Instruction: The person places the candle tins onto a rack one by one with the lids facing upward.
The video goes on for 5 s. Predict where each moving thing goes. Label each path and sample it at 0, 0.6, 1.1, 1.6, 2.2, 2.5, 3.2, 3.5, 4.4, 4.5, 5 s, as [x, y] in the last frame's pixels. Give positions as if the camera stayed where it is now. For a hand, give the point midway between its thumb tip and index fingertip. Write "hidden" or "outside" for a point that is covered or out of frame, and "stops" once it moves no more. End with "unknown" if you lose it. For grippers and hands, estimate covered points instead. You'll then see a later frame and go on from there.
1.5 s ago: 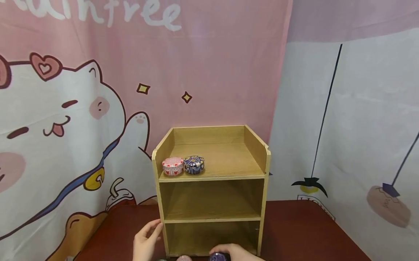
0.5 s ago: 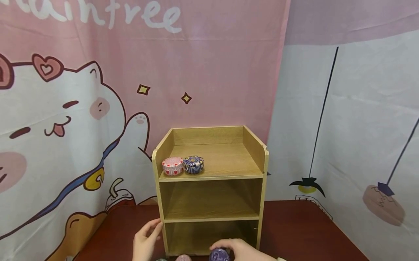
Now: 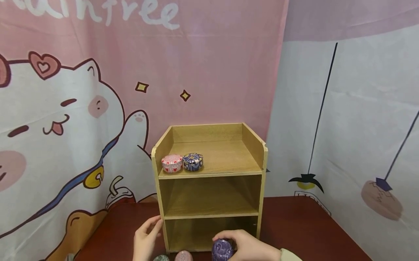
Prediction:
purple patterned candle tin: [222, 251] [220, 246] [221, 242] [222, 236] [222, 231] [220, 229] [218, 226] [219, 224] [219, 219] [219, 219] [220, 215]
right hand: [222, 253] [221, 248] [221, 244] [222, 238] [222, 232] [221, 230] [219, 225] [219, 225] [220, 220] [220, 219] [221, 215]

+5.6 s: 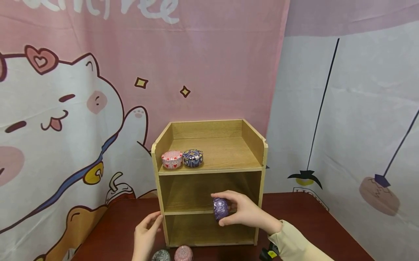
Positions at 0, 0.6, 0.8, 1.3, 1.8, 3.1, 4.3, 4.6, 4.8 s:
purple patterned candle tin: [221, 209] [222, 207] [221, 207] [221, 202] [221, 200] [220, 191] [217, 169] [217, 163] [217, 160]
right hand: [220, 209] [221, 208] [221, 207] [223, 201] [224, 199] [224, 190] [222, 167] [223, 162] [222, 157]

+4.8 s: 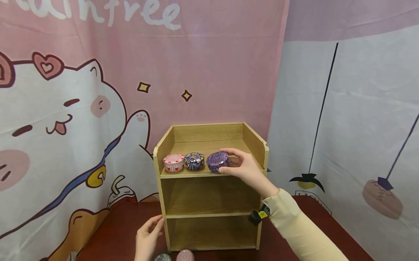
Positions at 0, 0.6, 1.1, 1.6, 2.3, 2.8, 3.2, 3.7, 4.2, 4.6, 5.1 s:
purple patterned candle tin: [218, 162] [218, 153] [217, 152] [216, 156] [214, 157] stops
right hand: [223, 160] [223, 151] [222, 150] [221, 153] [221, 155] [219, 154] [218, 153] [218, 153] [225, 144] [232, 146] [228, 190]

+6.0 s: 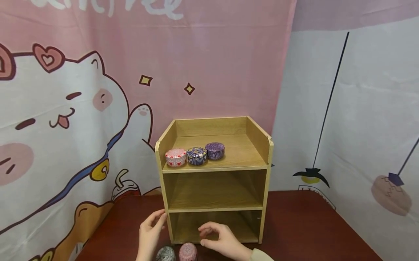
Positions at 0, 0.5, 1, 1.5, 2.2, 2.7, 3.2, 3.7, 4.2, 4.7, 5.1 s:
right hand: [204, 236] [195, 241] [192, 247] [191, 249] [188, 251] [188, 252] [187, 254] [188, 254] stops

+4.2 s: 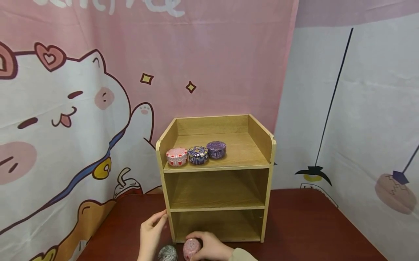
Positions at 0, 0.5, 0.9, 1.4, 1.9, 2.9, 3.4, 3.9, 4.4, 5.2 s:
pink candle tin with red hearts: [192, 249] [192, 248] [193, 251] [196, 251] [203, 251] [204, 247] [203, 244] [202, 240] [203, 233] [204, 222]
right hand: [192, 250] [193, 248] [192, 251] [196, 251] [203, 251] [204, 247] [204, 245] [203, 242] [204, 233] [205, 222]

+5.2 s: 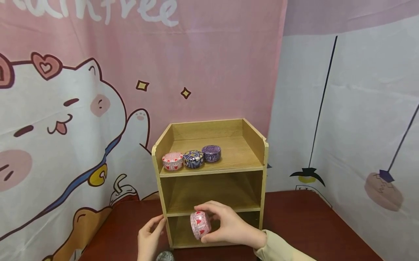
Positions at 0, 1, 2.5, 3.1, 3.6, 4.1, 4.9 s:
pink candle tin with red hearts: [200, 224] [203, 213] [209, 196] [212, 192] [215, 188] [217, 179] [222, 163]
right hand: [202, 224] [205, 212] [212, 195] [216, 191] [219, 188] [221, 179] [227, 163]

